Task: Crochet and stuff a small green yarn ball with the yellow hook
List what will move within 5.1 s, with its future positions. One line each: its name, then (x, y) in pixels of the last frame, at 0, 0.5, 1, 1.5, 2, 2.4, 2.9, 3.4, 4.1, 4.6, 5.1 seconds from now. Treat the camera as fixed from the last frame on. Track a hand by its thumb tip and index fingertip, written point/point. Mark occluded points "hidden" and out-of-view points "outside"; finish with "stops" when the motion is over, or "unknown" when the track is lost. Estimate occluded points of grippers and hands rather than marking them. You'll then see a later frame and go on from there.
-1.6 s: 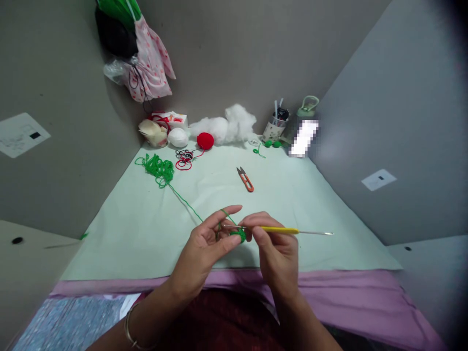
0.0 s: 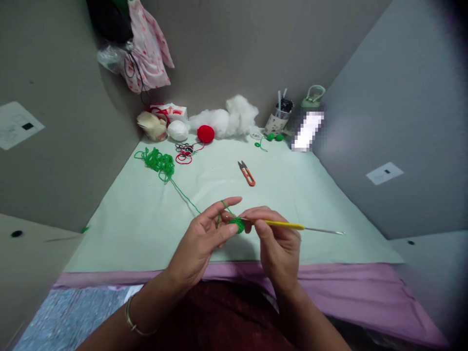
yellow crochet hook: (286, 225) (287, 222) (291, 219) (258, 274) (283, 238) (285, 222) (295, 227) (297, 230) (284, 223) (290, 217) (288, 214)
left hand: (244, 224)/(242, 201) (239, 222)/(237, 199) (234, 225)/(237, 203) (241, 226)/(237, 203) (241, 223)/(233, 196) (238, 222)/(236, 201) (235, 224)/(235, 205) (234, 217)/(236, 203) (241, 225)/(241, 201) (235, 217)/(234, 199) (237, 224)/(237, 205)
right hand: (255, 217)/(244, 219) (261, 217)/(250, 220) (265, 219)/(252, 221) (240, 237)/(230, 230) (247, 227)/(238, 222) (259, 218)/(249, 220) (263, 222)/(250, 222) (263, 222)/(252, 220) (257, 219)/(246, 221) (267, 216)/(256, 218) (267, 214)/(255, 217)

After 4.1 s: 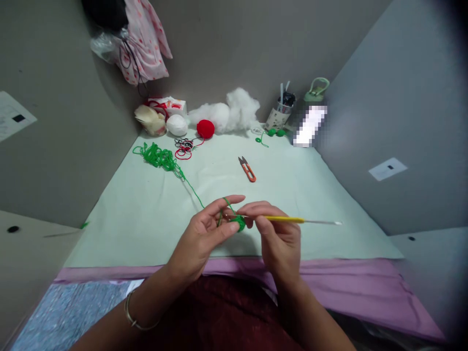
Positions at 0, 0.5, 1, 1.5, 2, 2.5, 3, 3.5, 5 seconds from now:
yellow crochet hook: (287, 219) (294, 213) (291, 210) (260, 271) (287, 236) (286, 220) (298, 225) (301, 223) (284, 264)
small green crochet piece: (238, 223) (233, 217) (236, 222) (240, 223) (239, 222) (240, 225) (232, 221) (233, 218) (229, 220)
left hand: (242, 221)/(242, 197) (236, 213)/(235, 194) (238, 220)/(238, 201) (243, 225)/(237, 197) (243, 221)/(239, 198) (243, 222)/(242, 200) (235, 222)/(237, 201) (235, 214)/(235, 195) (232, 221)/(232, 198)
right hand: (258, 215)/(248, 217) (269, 212)/(258, 214) (269, 210)/(256, 213) (241, 233)/(232, 225) (250, 225)/(241, 219) (256, 214)/(247, 216) (264, 222)/(252, 221) (272, 216)/(260, 216) (252, 235)/(240, 229)

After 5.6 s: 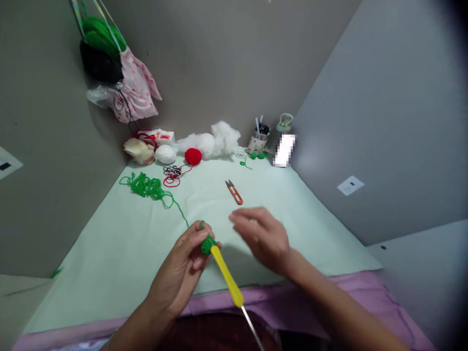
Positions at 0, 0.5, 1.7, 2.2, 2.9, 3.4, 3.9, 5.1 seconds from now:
yellow crochet hook: (229, 279) (220, 258) (215, 251) (250, 255) (259, 292) (267, 244) (274, 246) (275, 265)
small green crochet piece: (208, 245) (203, 231) (199, 226) (212, 241) (230, 247) (226, 255) (215, 245) (216, 249)
left hand: (213, 229)/(209, 236) (207, 217)/(205, 226) (201, 210)/(201, 220) (215, 226)/(212, 236) (230, 244)/(226, 220) (227, 251)/(225, 224) (220, 242)/(222, 226) (220, 250)/(225, 232)
right hand: (241, 224)/(230, 215) (280, 154)/(286, 153) (265, 153)/(282, 146) (226, 250)/(213, 241) (235, 257)/(230, 250) (242, 245)/(237, 247) (244, 243)/(237, 242) (243, 256)/(232, 254)

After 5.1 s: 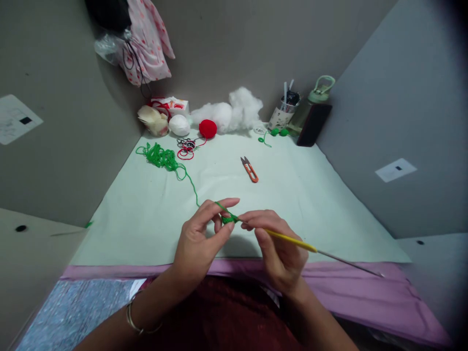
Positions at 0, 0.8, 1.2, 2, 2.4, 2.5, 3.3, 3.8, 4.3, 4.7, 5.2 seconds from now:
yellow crochet hook: (296, 242) (263, 275) (288, 224) (282, 209) (293, 216) (293, 217) (285, 211) (275, 202) (285, 191) (268, 227) (285, 175)
small green crochet piece: (230, 220) (241, 225) (238, 223) (237, 221) (231, 221) (231, 221) (235, 210) (234, 207) (233, 207) (233, 197) (239, 183)
left hand: (234, 222)/(240, 204) (247, 227)/(240, 196) (243, 222)/(240, 195) (237, 216)/(239, 198) (233, 220)/(235, 199) (232, 220)/(235, 199) (240, 209)/(236, 187) (238, 205)/(235, 187) (235, 203)/(235, 187) (241, 196)/(235, 178) (243, 179)/(240, 166)
right hand: (258, 229)/(248, 226) (242, 233)/(233, 228) (258, 217)/(248, 219) (258, 208)/(250, 210) (261, 214)/(249, 218) (261, 217)/(250, 219) (249, 207)/(240, 205) (249, 198)/(241, 201) (261, 194)/(250, 200) (247, 205)/(233, 196) (253, 178)/(244, 173)

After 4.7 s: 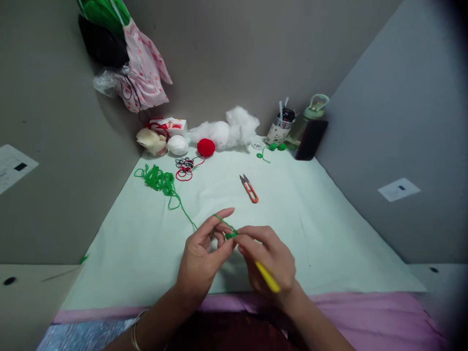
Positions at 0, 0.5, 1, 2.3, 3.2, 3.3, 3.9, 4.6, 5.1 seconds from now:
yellow crochet hook: (268, 279) (283, 218) (276, 210) (312, 283) (305, 284) (290, 310) (295, 262) (322, 301) (301, 332)
small green crochet piece: (231, 235) (237, 221) (235, 218) (232, 262) (245, 271) (236, 264) (245, 266) (236, 265) (229, 263)
left hand: (239, 236)/(233, 212) (241, 218)/(237, 199) (238, 216)/(235, 199) (234, 264)/(236, 240) (251, 274)/(245, 237) (247, 268)/(240, 232) (244, 264)/(244, 238) (237, 264)/(236, 236) (233, 261)/(238, 240)
right hand: (245, 247)/(231, 240) (250, 216)/(241, 214) (251, 210)/(243, 212) (269, 274)/(253, 286) (258, 269)/(247, 271) (250, 274)/(238, 274) (263, 257)/(253, 255) (271, 277)/(257, 283) (256, 289)/(242, 292)

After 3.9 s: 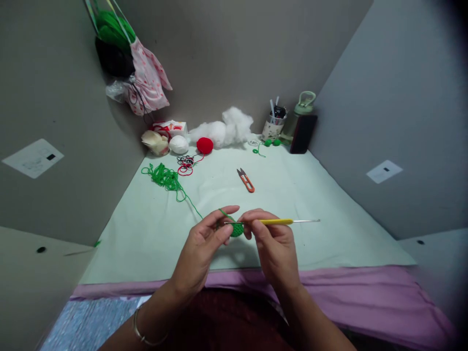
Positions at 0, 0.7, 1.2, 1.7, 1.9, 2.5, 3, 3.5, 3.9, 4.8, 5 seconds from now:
yellow crochet hook: (277, 221) (293, 240) (278, 264) (257, 285) (293, 254) (285, 232) (277, 216) (279, 225) (291, 229) (276, 215) (280, 213)
small green crochet piece: (237, 229) (230, 230) (224, 227) (236, 234) (228, 229) (239, 232) (234, 239) (239, 231) (232, 226) (237, 228) (235, 229)
left hand: (236, 227)/(236, 209) (230, 227)/(230, 208) (227, 226)/(230, 209) (238, 232)/(234, 206) (233, 226)/(234, 208) (242, 234)/(243, 214) (237, 240)/(245, 217) (240, 224)/(239, 207) (236, 221)/(236, 206) (238, 227)/(236, 207) (239, 228)/(238, 207)
right hand: (252, 220)/(243, 220) (256, 231)/(244, 232) (245, 242)/(231, 240) (240, 243)/(228, 239) (253, 236)/(243, 234) (255, 226)/(246, 228) (264, 217)/(257, 224) (251, 224)/(242, 223) (259, 224)/(249, 222) (259, 214)/(252, 218) (264, 212)/(255, 220)

